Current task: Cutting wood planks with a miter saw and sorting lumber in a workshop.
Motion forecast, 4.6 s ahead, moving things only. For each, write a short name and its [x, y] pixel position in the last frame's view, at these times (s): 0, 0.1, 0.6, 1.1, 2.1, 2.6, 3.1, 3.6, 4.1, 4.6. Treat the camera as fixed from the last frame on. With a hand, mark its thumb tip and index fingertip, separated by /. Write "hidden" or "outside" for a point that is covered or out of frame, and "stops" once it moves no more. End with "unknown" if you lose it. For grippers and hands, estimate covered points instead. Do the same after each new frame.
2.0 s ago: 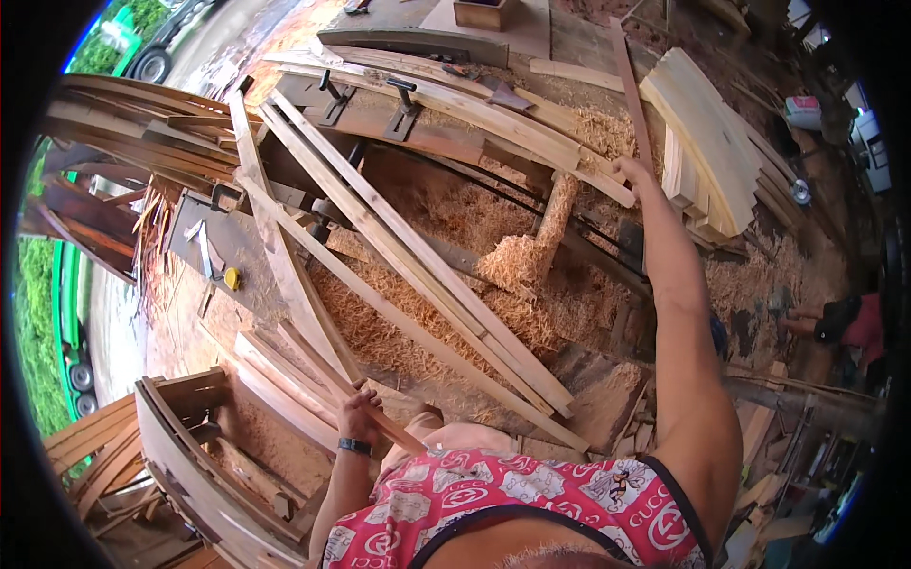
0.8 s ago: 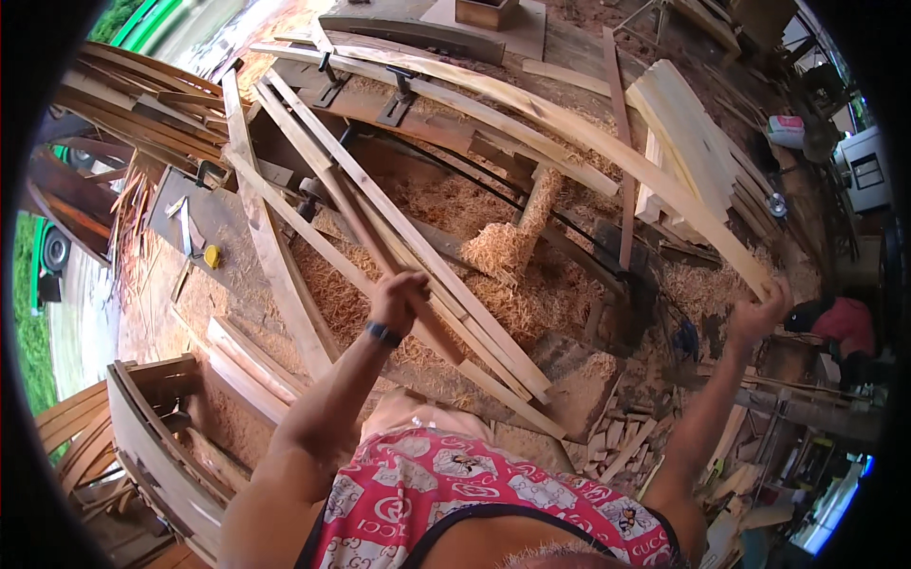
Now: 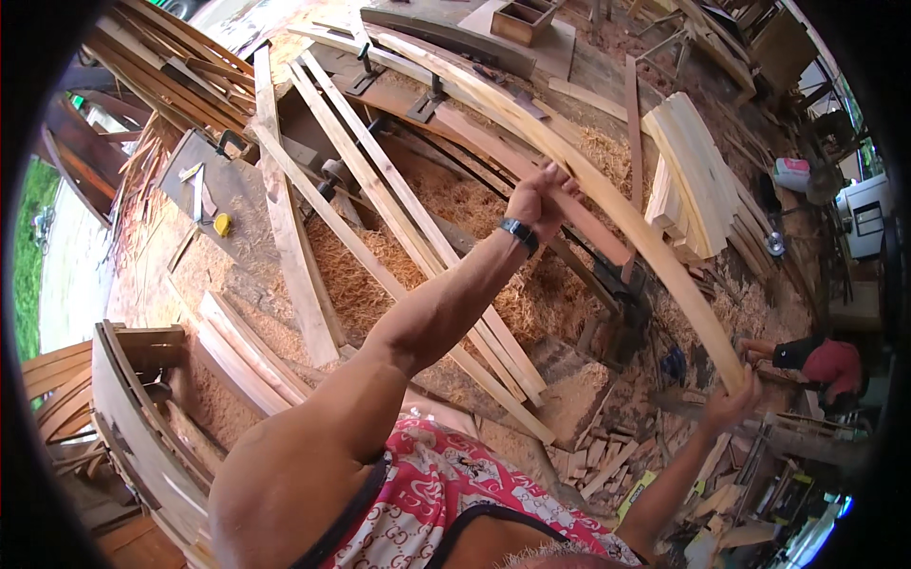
short reddish wood piece: [541, 185] [538, 197] [467, 269] [414, 299] [382, 321] [368, 326] [358, 325] [531, 193] [565, 180] [560, 185]
long pale wood plank: [584, 171] [561, 182] [456, 213] [383, 252] [386, 297] [367, 285] stops
pair of long pale wood planks: [505, 94] [505, 94] [505, 94] [505, 94] [505, 94] [485, 86] [555, 89] [593, 139] [614, 186] [601, 201]
left hand: [552, 160]/[561, 160] [553, 176]/[562, 176] [494, 271]/[506, 272] [438, 299]/[454, 293] [397, 305]/[404, 306] [385, 315]/[390, 318] [378, 314]/[379, 323] [549, 194]/[554, 187] [583, 157]/[584, 152] [581, 166]/[581, 160]
right hand: [739, 376]/[750, 366] [709, 393]/[726, 380] [600, 441]/[611, 421] [572, 440]/[574, 424] [615, 172]/[615, 162] [596, 152]/[601, 143] [696, 175]/[676, 180] [763, 274]/[730, 282] [743, 306]/[713, 306] [735, 251]/[739, 244]

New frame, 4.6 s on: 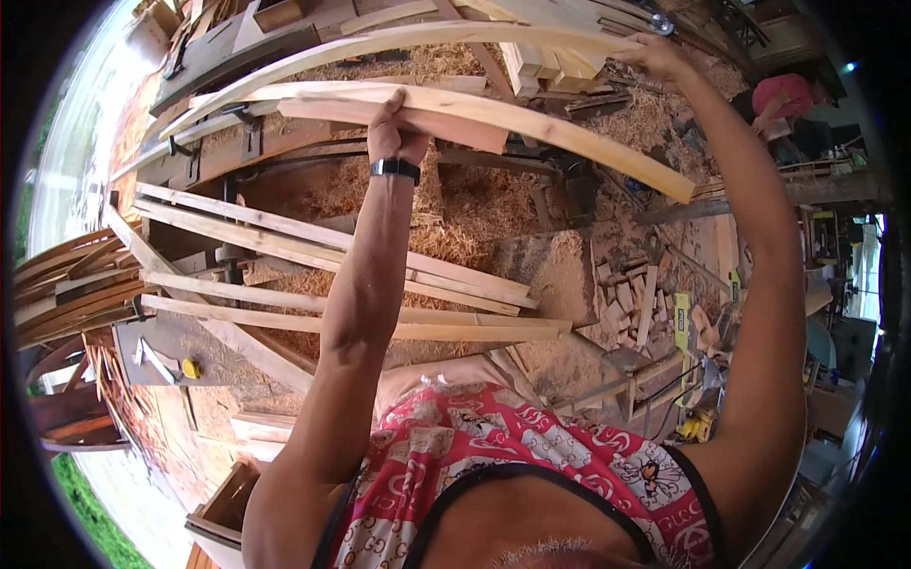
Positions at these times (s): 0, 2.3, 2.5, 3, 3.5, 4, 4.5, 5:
short reddish wood piece: [396, 117] [432, 126] [475, 144] [505, 238] [527, 374] [508, 360] [426, 334] [444, 314]
pair of long pale wood planks: [441, 102] [389, 130] [435, 155] [426, 325] [595, 457] [584, 442] [517, 414] [517, 358]
left hand: [400, 87]/[399, 81] [446, 104]/[455, 101] [492, 127]/[500, 119] [545, 255]/[556, 224] [557, 372]/[574, 333] [530, 352]/[540, 336] [441, 320]/[454, 308] [457, 297]/[464, 287]
right hand: [616, 54]/[616, 44] [655, 217]/[671, 198] [684, 246]/[698, 235] [654, 388]/[676, 370] [633, 434]/[654, 427] [652, 430]/[677, 419] [648, 374]/[679, 361] [610, 351]/[634, 331]

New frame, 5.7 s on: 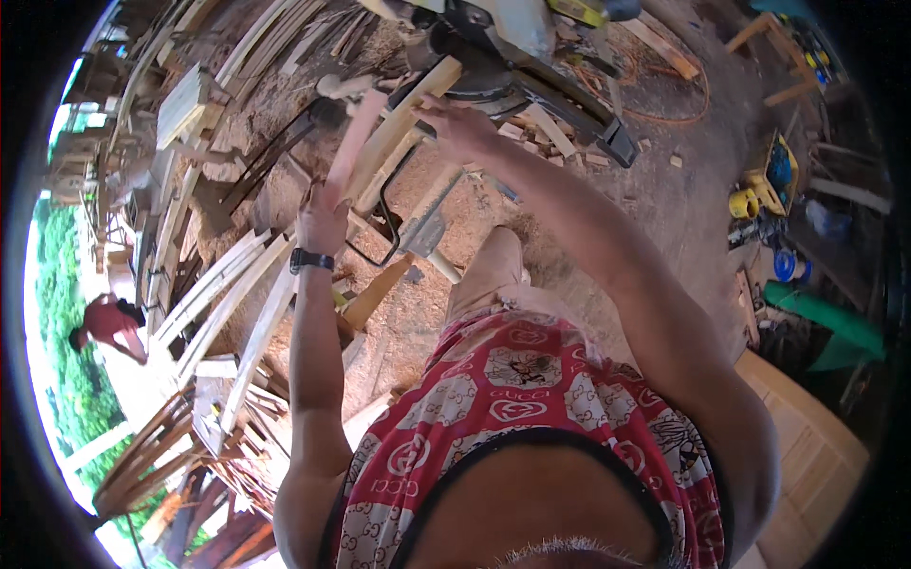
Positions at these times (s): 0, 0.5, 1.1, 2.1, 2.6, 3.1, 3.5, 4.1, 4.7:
short reddish wood piece: [335, 185] [340, 188] [325, 195] [327, 194] [331, 186] [334, 184] [328, 190] [366, 142] [368, 139]
pair of long pale wood planks: [310, 242] [320, 213] [318, 226] [321, 213] [321, 215] [318, 215] [315, 219] [322, 205] [333, 200]
left hand: [345, 199]/[321, 183] [344, 210]/[329, 198] [333, 219]/[318, 208] [330, 217]/[319, 203] [336, 213]/[321, 198] [334, 211]/[322, 197] [324, 223]/[311, 195] [367, 163]/[350, 147] [378, 160]/[355, 144]
right hand: [438, 134]/[418, 103] [452, 95]/[462, 80] [438, 88]/[444, 75] [447, 72]/[439, 78] [446, 65]/[441, 78] [450, 65]/[442, 77] [437, 60]/[435, 72] stops

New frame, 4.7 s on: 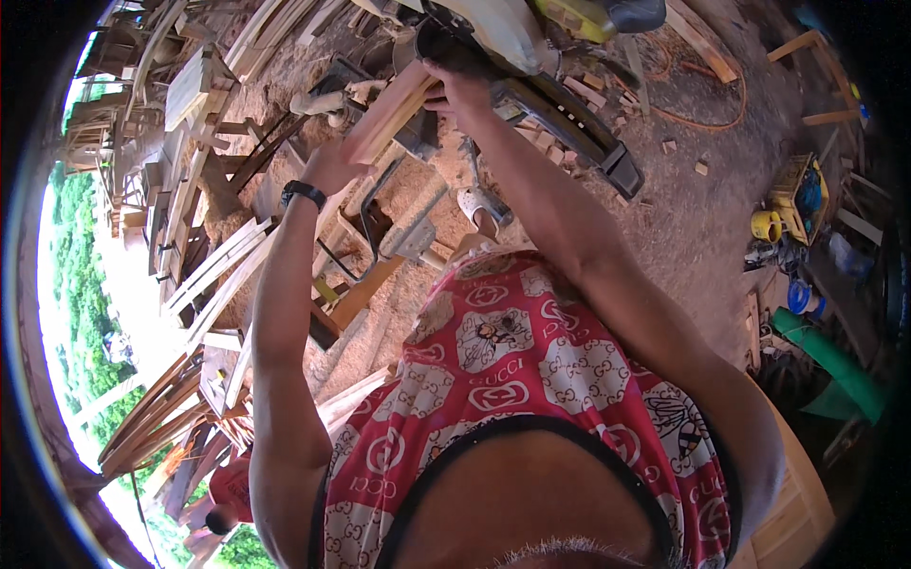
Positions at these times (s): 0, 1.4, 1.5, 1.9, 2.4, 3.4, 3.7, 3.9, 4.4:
short reddish wood piece: [360, 139] [365, 145] [364, 148] [369, 145] [392, 171] [414, 201] [401, 191] [413, 181] [382, 160]
pair of long pale wood planks: [322, 206] [332, 187] [329, 192] [333, 192] [336, 227] [358, 237] [346, 233] [355, 229] [341, 211]
left hand: [369, 163]/[347, 144] [373, 163]/[356, 139] [369, 170]/[350, 152] [379, 163]/[356, 149] [391, 183]/[376, 174] [421, 189]/[414, 178] [416, 186]/[409, 175] [410, 182]/[405, 171] [394, 162]/[379, 152]
right hand: [423, 61]/[430, 74] [397, 115]/[435, 85] [399, 118]/[435, 86] [404, 123]/[436, 83] [449, 150]/[470, 105] [413, 135]/[440, 113] [458, 124]/[452, 98] [505, 147]/[489, 120] [447, 91]/[415, 80]

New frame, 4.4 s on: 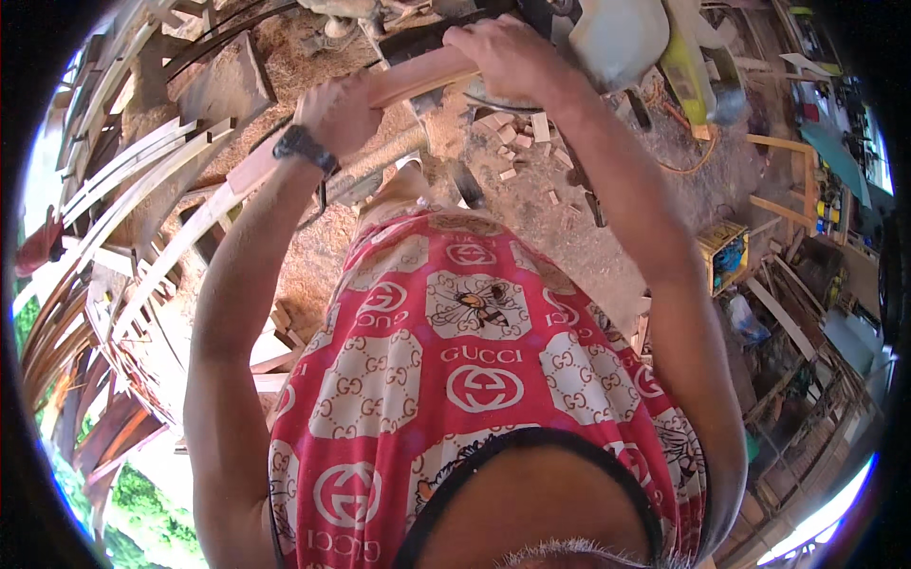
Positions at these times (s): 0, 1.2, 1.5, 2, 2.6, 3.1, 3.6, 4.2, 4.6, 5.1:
short reddish wood piece: [363, 97] [315, 71] [313, 72] [325, 77] [319, 88] [325, 95] [323, 99] [328, 106] [339, 113] [350, 87]
pair of long pale wood planks: [292, 145] [247, 135] [244, 137] [255, 139] [265, 140] [268, 147] [260, 157] [259, 167] [271, 167] [281, 145]
left hand: [374, 103]/[360, 85] [277, 108]/[270, 78] [277, 111]/[268, 82] [283, 87]/[279, 85] [274, 103]/[272, 112] [279, 125]/[274, 128] [275, 127]/[273, 132] [274, 134]/[273, 138] [283, 141]/[290, 140] [303, 108]/[306, 109]
right hand: [477, 51]/[450, 24] [457, 16]/[437, 2] [451, 16]/[431, 2] [453, 33]/[420, 11] [407, 100]/[436, 69] [449, 79]/[508, 56] [445, 60]/[470, 53] [449, 58]/[482, 57] [464, 69]/[505, 65] [559, 138]/[571, 108]

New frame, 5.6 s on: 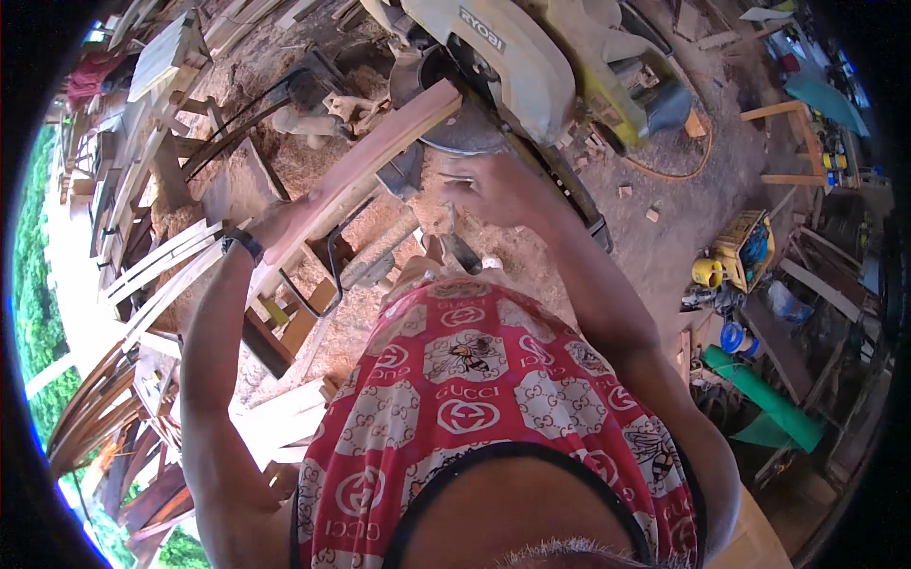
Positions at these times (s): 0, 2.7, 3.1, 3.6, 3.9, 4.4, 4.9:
short reddish wood piece: [352, 169] hidden hidden [351, 149] [348, 145] [354, 140] [359, 142]
pair of long pale wood planks: [306, 230] hidden hidden [310, 206] [307, 203] [310, 197] [315, 200]
Ryobi miter saw: [512, 60] [495, 25] [492, 25] [492, 28] [490, 27] [494, 38] [495, 52]
right hand: [447, 190]/[451, 161] [639, 37]/outside [640, 36]/outside [640, 37]/outside [630, 41]/outside [634, 46]/outside [618, 87]/[608, 50]

